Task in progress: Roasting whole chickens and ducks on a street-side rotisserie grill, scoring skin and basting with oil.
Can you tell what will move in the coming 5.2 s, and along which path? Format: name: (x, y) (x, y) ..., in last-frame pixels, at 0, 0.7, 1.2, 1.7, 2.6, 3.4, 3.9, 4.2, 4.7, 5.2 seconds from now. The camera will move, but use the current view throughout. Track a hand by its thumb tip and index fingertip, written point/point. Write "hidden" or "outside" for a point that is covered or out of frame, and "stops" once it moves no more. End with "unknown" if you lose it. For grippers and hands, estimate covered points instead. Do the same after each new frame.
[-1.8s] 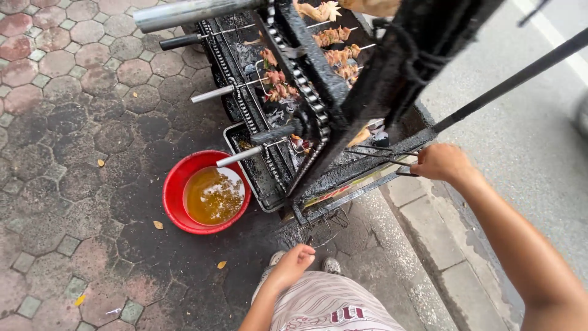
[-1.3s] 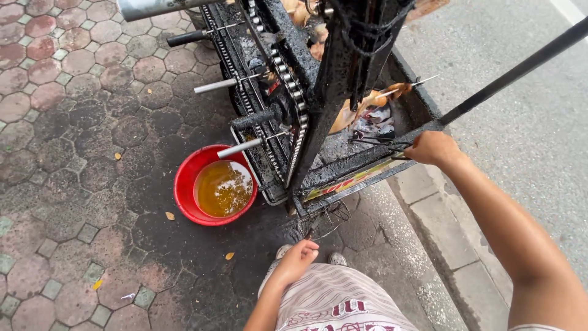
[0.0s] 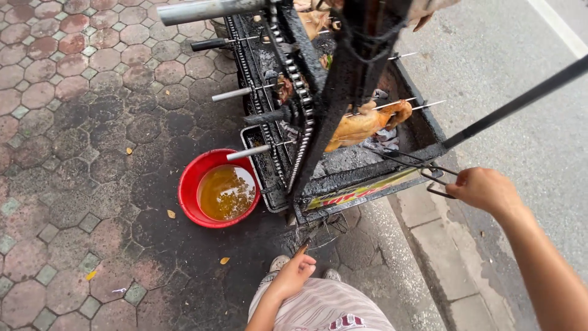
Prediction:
black metal tongs: (418, 169) (430, 159) (423, 155) (419, 150) (427, 151) (386, 176) (399, 171) (423, 154) (418, 152) (413, 154)
left hand: (314, 270)/(313, 263) (311, 265)/(312, 259) (311, 264)/(311, 259) (312, 266)/(313, 261) (313, 262)/(315, 255) (327, 270)/(327, 264) (321, 272)/(321, 266) (319, 270)/(320, 264) (313, 267)/(314, 261) (318, 267)/(318, 263)
right hand: (444, 188)/(457, 184) (449, 162)/(457, 143) (455, 164)/(460, 155) (444, 162)/(451, 154) (452, 162)/(455, 160) (422, 193)/(402, 174) (443, 192)/(431, 169) (459, 158)/(459, 154) (454, 162)/(453, 158) (436, 167)/(440, 169)

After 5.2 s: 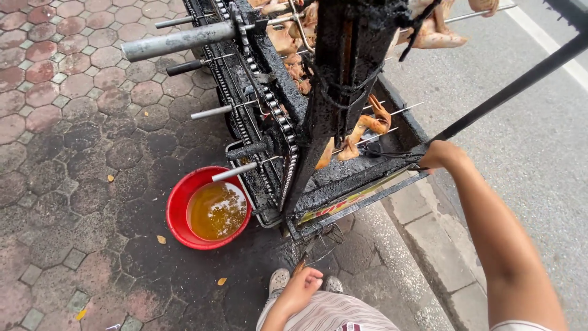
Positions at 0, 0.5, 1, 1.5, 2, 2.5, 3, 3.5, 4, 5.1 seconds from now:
black metal tongs: (404, 158) (405, 160) (385, 165) (412, 160) (407, 159) (405, 161) (420, 160) (411, 161) (416, 218) (232, 253)
left hand: (320, 283)/(320, 278) (317, 280)/(317, 274) (321, 281)/(321, 274) (319, 284)/(319, 279) (316, 283)/(316, 279) (319, 284)/(317, 278) (317, 284)/(316, 279) (311, 286)/(311, 282) (266, 290)/(266, 284) (124, 260)/(128, 254)
right hand: (428, 169)/(432, 171) (437, 174)/(430, 169) (407, 179)/(406, 176) (447, 160)/(443, 158) (435, 167)/(435, 163) (435, 169)/(435, 163) (445, 180)/(450, 174) (437, 197)/(441, 191) (402, 269)/(408, 269) (235, 251)/(230, 256)

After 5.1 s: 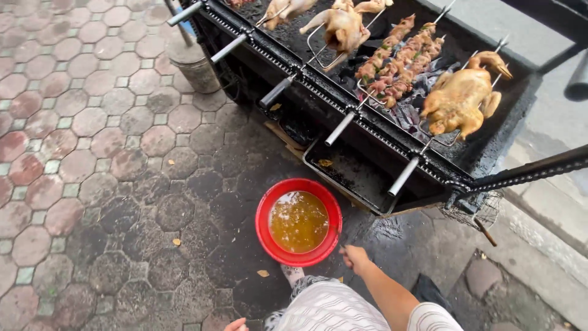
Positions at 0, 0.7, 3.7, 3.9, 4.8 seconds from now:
black metal tongs: (343, 248) (327, 249) hidden hidden hidden
left hand: (253, 310)/(250, 302) (184, 255)/(185, 250) unknown
right hand: (344, 245)/(343, 252) (326, 251)/(324, 258) (294, 285)/(293, 280) (349, 274)/(347, 271) (450, 236)/(448, 234)

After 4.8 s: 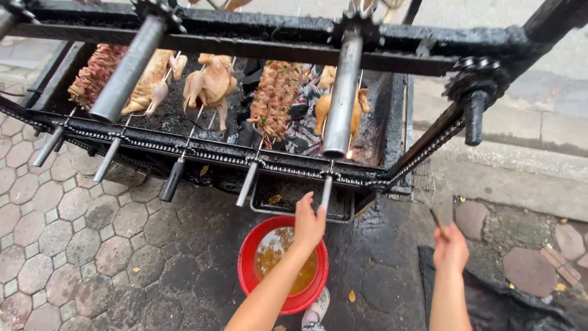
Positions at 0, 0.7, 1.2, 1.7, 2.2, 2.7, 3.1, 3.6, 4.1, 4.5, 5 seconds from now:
golden roast duck on a spit: (340, 106) (343, 112) (251, 283) (210, 309) (174, 330) (275, 212) (277, 213) (272, 216) (274, 212) (273, 213) (276, 217)
knife: (439, 224) (396, 252) (358, 276) (344, 298) (371, 264) (343, 116) (341, 98) (306, 169) (316, 202) (324, 168) (313, 170)
left hand: (323, 208)/(310, 194) (335, 192)/(325, 192) outside unknown

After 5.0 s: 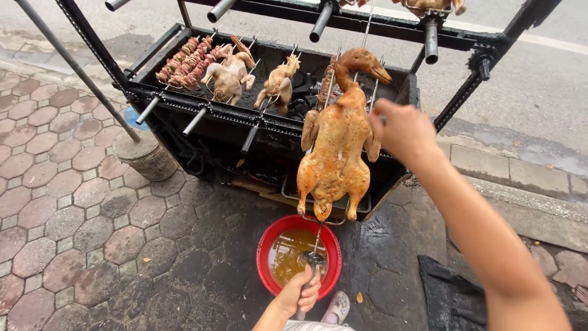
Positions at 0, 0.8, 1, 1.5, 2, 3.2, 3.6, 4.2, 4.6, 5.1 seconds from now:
golden roast duck on a spit: (340, 143) (341, 140) (340, 140) (337, 136) (337, 141) (340, 134) (331, 136) (325, 133) (326, 135) (326, 138)
knife: (367, 110) (333, 176) (377, 145) (361, 179) (374, 149) (368, 201) (377, 143) (375, 118) (353, 127) (350, 142)
left hand: (306, 262)/(311, 284) (307, 261)/(312, 284) (305, 261)/(310, 284) (299, 259)/(304, 282) (305, 263)/(309, 284) (292, 253)/(290, 269) (287, 251)/(285, 252) (292, 249)/(286, 250) stops
right hand: (373, 113)/(382, 113) (357, 189)/(363, 186) (382, 153)/(383, 152) (389, 186)/(390, 190) (396, 178)/(395, 180) (383, 214)/(385, 207) (397, 164)/(398, 162) (375, 119)/(381, 118) (373, 139)/(377, 138) (375, 150)/(378, 156)

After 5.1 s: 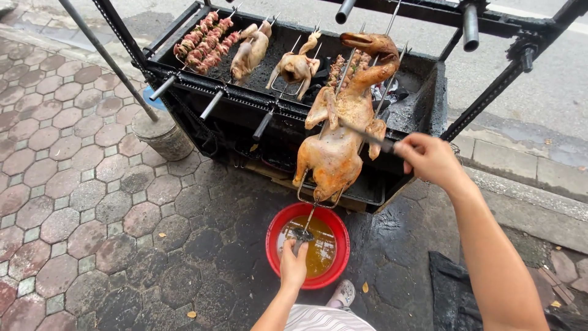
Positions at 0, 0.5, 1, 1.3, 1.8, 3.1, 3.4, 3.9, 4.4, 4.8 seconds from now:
golden roast duck on a spit: (344, 131) (343, 131) (343, 132) (344, 132) (354, 134) (358, 137) (359, 141) (362, 143) (358, 138) (350, 132)
knife: (369, 137) (371, 140) (373, 145) (363, 165) (342, 207) (374, 203) (376, 210) (360, 227) (377, 211) (365, 221)
left hand: (305, 243)/(298, 242) (306, 243)/(297, 243) (308, 244)/(298, 243) (308, 244)/(299, 243) (320, 248)/(311, 245) (320, 253)/(316, 250) (319, 255)/(319, 255) (316, 254)/(317, 262) (303, 246)/(307, 254) (293, 241)/(291, 243)
right hand: (396, 147)/(398, 154) (388, 153)/(395, 149) (392, 157)/(398, 155) (387, 175)/(389, 183) (358, 221)/(362, 218) (382, 219)/(383, 213) (376, 226)/(378, 220) (363, 240)/(367, 231) (390, 233)/(394, 224) (388, 242)/(392, 234)

